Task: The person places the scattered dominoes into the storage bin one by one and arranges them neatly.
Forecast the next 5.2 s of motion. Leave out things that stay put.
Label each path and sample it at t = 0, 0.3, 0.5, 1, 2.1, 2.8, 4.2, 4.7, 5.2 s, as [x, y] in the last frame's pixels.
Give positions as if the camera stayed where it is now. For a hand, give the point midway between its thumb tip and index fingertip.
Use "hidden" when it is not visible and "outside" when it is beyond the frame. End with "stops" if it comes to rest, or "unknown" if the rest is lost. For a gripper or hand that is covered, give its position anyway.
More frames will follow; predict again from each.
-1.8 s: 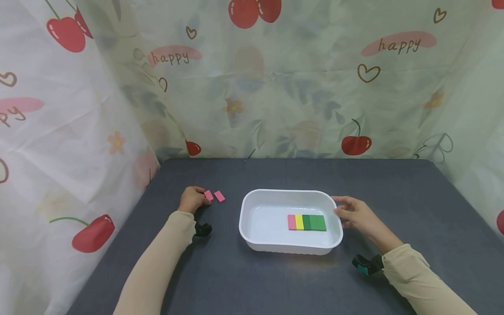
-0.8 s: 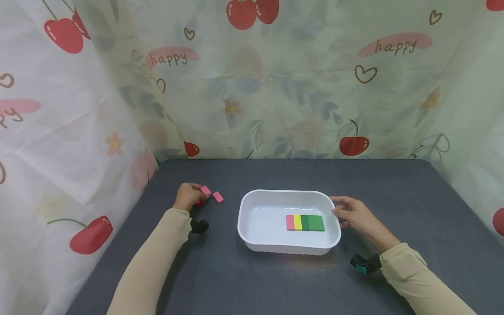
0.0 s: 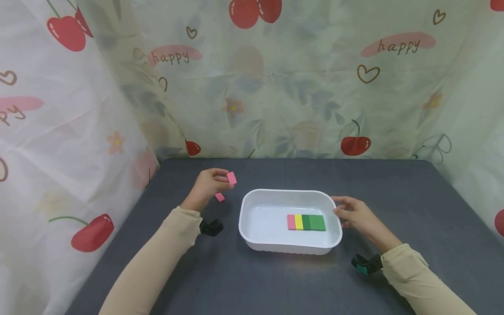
pink domino: [232, 178] [249, 185] [259, 192] [272, 210] [275, 222] [276, 222] [279, 222] [283, 221] [284, 221]
left hand: [232, 178] [248, 184] [258, 192] [272, 209] [274, 220] [274, 221] [277, 220] [281, 221] [282, 221]

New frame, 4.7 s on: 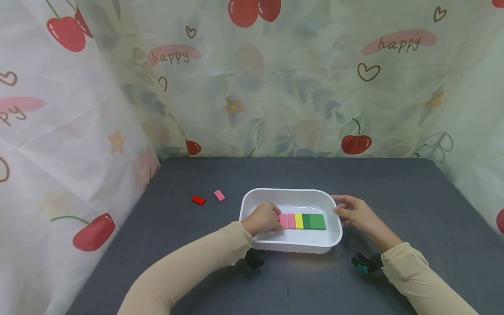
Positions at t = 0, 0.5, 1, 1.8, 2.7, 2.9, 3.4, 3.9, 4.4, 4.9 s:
left hand: [281, 220] [282, 220] [282, 217] [250, 170] [218, 184] [218, 188] [218, 194] stops

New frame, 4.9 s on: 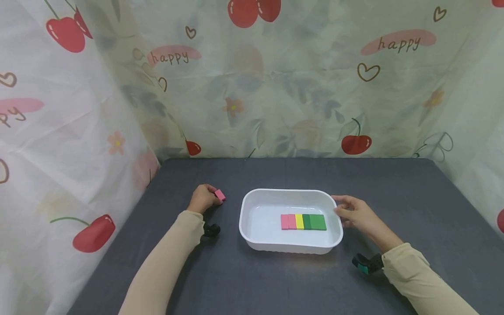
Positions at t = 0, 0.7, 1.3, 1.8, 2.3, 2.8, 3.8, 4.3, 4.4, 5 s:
pink domino: [220, 194] [234, 183] [262, 198] [273, 211] [276, 220] stops
left hand: [220, 196] [234, 183] [262, 196] [272, 210] [275, 218] stops

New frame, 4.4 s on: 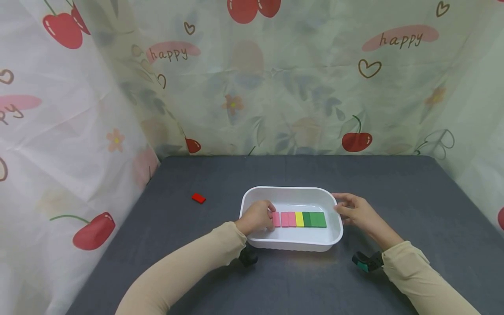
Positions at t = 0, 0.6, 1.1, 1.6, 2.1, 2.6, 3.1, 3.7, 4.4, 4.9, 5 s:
left hand: [274, 219] [275, 218] [275, 218] [276, 217] [269, 190] [218, 162] [199, 175] [198, 194] [202, 197] stops

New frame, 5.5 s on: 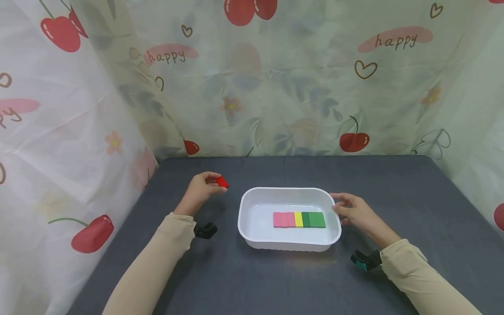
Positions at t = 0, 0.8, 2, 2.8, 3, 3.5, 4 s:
red domino: [223, 182] [264, 202] [269, 218] stops
left hand: [224, 183] [265, 201] [268, 216] stops

